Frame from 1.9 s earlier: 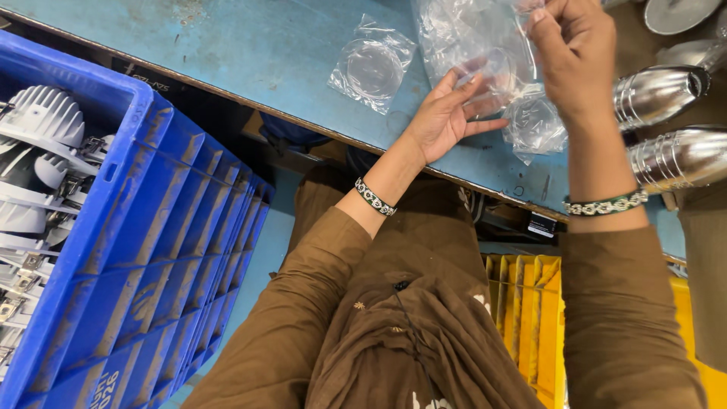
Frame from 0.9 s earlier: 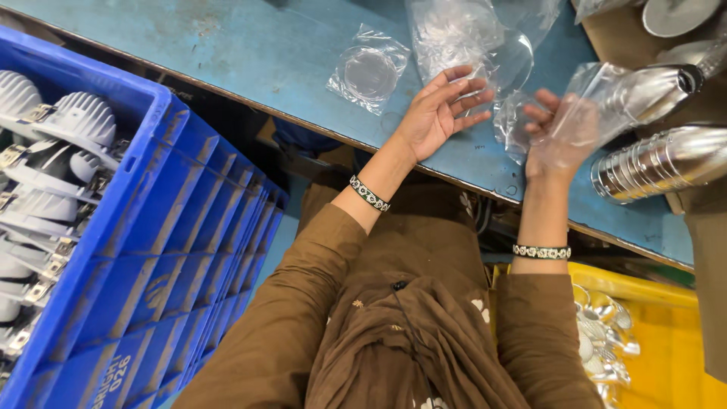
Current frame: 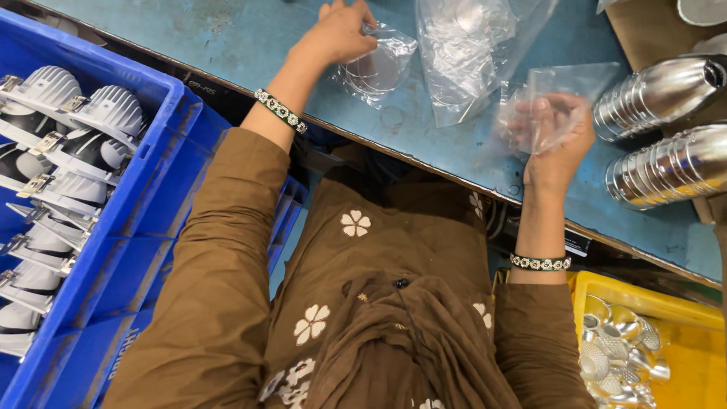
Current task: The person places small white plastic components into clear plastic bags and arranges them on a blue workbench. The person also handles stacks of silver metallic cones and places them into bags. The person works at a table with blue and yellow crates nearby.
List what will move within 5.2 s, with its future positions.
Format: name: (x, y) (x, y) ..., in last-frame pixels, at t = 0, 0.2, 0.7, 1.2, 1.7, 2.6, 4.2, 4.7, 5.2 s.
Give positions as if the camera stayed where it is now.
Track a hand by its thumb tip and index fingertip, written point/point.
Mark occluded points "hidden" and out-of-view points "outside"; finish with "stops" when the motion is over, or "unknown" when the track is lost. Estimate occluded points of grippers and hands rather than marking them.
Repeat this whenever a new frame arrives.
bagged stack of clear discs: (376, 66) (376, 66) (389, 62) (390, 64) (385, 54) (367, 54) stops
bunch of empty clear plastic pouches: (554, 105) (563, 110) (560, 109) (524, 117) (556, 111) (488, 129) (536, 165) (540, 157) (536, 163)
left hand: (369, 46)/(369, 25) (384, 54)/(378, 9) (390, 88)/(402, 41) (383, 94)/(401, 53) (377, 78)/(394, 40) (488, 125)/(493, 84) (473, 45)/(478, 43) unknown
right hand: (540, 100)/(547, 100) (538, 98)/(546, 99) (542, 101)/(548, 103) (546, 104)/(552, 99) (545, 97)/(550, 99) (499, 119)/(495, 113) (568, 121)/(567, 139) (550, 126)/(568, 114) (554, 121)/(559, 112)

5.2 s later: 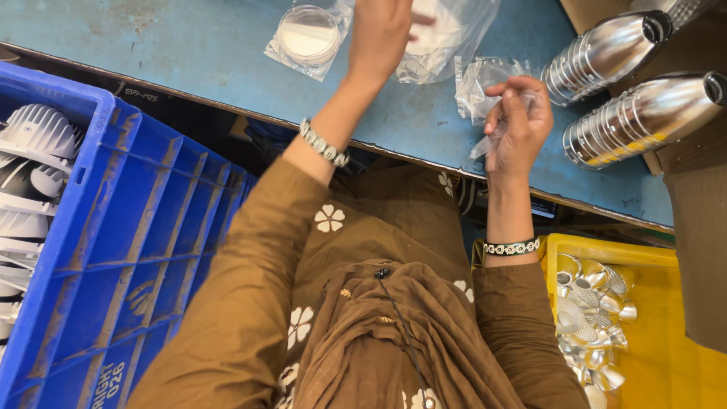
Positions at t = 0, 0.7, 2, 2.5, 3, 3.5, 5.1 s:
bunch of empty clear plastic pouches: (494, 134) (482, 126) (492, 120) (491, 115) (495, 110) (481, 126) (470, 128)
clear round disc: hidden (471, 85) (475, 99) (335, 15) hidden hidden hidden
right hand: (508, 89)/(512, 79) (518, 75)/(520, 81) (548, 90)/(539, 91) (548, 91)/(542, 91) (511, 93)/(535, 83) (498, 94)/(515, 76) (496, 84)/(506, 77)

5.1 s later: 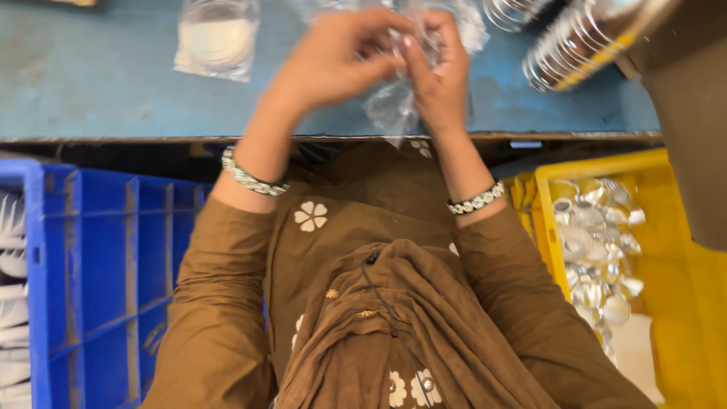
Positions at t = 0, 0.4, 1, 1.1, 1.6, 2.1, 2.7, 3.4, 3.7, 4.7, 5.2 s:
bunch of empty clear plastic pouches: (395, 97) (389, 96) (399, 113) (401, 114) (403, 112) (397, 110) (400, 110) (396, 118) (390, 120) (408, 113) (406, 115)
clear round disc: hidden hidden (348, 7) (369, 25) (372, 56) (370, 50) (373, 54) (365, 66) (352, 71) hidden hidden
right hand: (407, 40)/(416, 28) (414, 55)/(405, 48) (381, 50)/(391, 49) (383, 49)/(388, 36) (403, 46)/(406, 42) (395, 44)/(406, 49) (399, 42)/(405, 47) (390, 52)/(397, 54) (387, 59)/(398, 61) (424, 43)/(428, 40) (406, 44)/(413, 43)

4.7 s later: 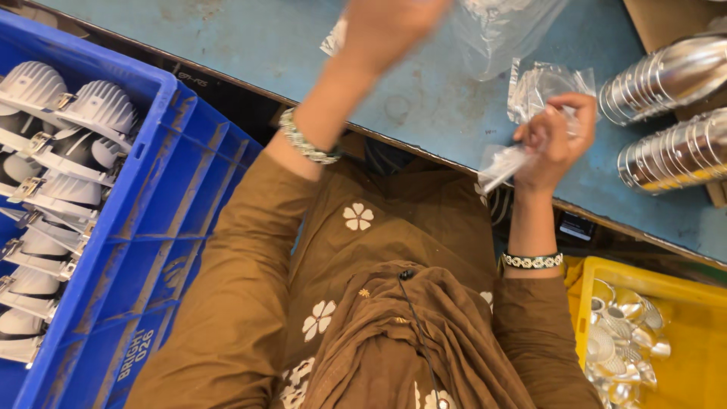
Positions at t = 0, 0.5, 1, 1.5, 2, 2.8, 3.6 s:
bunch of empty clear plastic pouches: (508, 161) (505, 162) (487, 153) (486, 153) (479, 149) (507, 139) (548, 137)
clear round disc: hidden hidden (512, 96) (476, 81) (453, 89) hidden hidden
left hand: (438, 2)/(423, 7) (507, 5)/(485, 6) (504, 103)/(503, 90) (453, 67)/(442, 61) (436, 68)/(434, 67) outside (526, 189)/(558, 123)
right hand: (550, 108)/(555, 106) (533, 103)/(538, 104) (493, 108)/(522, 78) (494, 108)/(505, 104) (488, 110)/(497, 106) (530, 121)/(547, 106) (612, 130)/(588, 106)

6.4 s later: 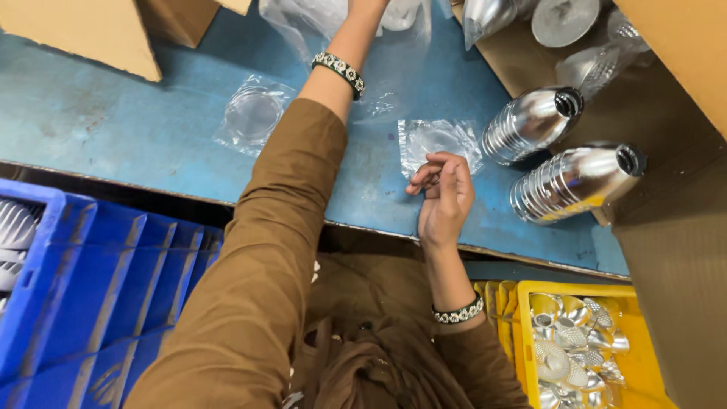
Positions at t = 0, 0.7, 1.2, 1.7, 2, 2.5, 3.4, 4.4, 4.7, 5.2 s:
large clear plastic bag: (386, 40) (386, 40) (386, 40) (386, 40) (386, 40) (386, 40) (386, 40) (386, 40) (379, 37) (365, 17)
clear round disc: hidden (431, 170) (442, 161) (412, 168) (412, 163) (410, 176) (308, 157) hidden hidden hidden
small clear plastic pouch: (438, 144) (438, 144) (451, 155) (423, 162) (423, 155) (424, 170) (428, 196) (366, 63) hidden hidden
left hand: outside (417, 187)/(420, 145) (433, 185)/(434, 132) (397, 184)/(392, 141) (388, 182)/(381, 144) (385, 182)/(383, 170) (312, 189)/(279, 137) (331, 77)/(335, 68) (369, 104)/(373, 91) (387, 24)/outside
right hand: (451, 164)/(432, 159) (507, 195)/(483, 192) (469, 194)/(454, 196) (442, 190)/(459, 176) (423, 185)/(430, 177) (437, 189)/(434, 179) (437, 185)/(432, 180) (365, 142)/(377, 115) (379, 113)/(396, 86) (379, 123)/(385, 105)

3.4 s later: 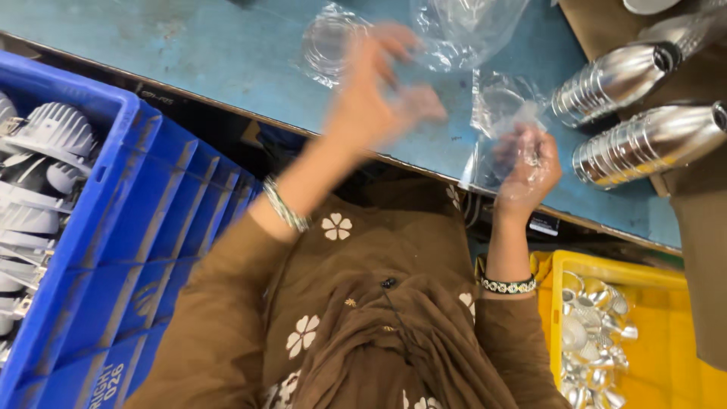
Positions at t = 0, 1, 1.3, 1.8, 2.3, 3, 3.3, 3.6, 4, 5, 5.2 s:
large clear plastic bag: (468, 28) (468, 28) outside outside outside outside outside (438, 28) stops
small clear plastic pouch: (503, 150) outside hidden hidden hidden hidden hidden hidden hidden hidden hidden
left hand: (418, 106)/(393, 51) outside (466, 46)/(474, 33) outside outside outside outside (455, 161)/(472, 146) (461, 99)/(467, 83) (473, 137)/(478, 91) (470, 142)/(475, 112)
right hand: (528, 132)/(520, 129) (467, 76)/(485, 50) (483, 51)/(509, 24) (486, 58)/(497, 39) (447, 130)/(446, 126) (472, 93)/(469, 93) (502, 68)/(495, 75) (514, 110)/(532, 88) (503, 120)/(514, 111) (510, 114)/(522, 110) (524, 114)/(532, 110)

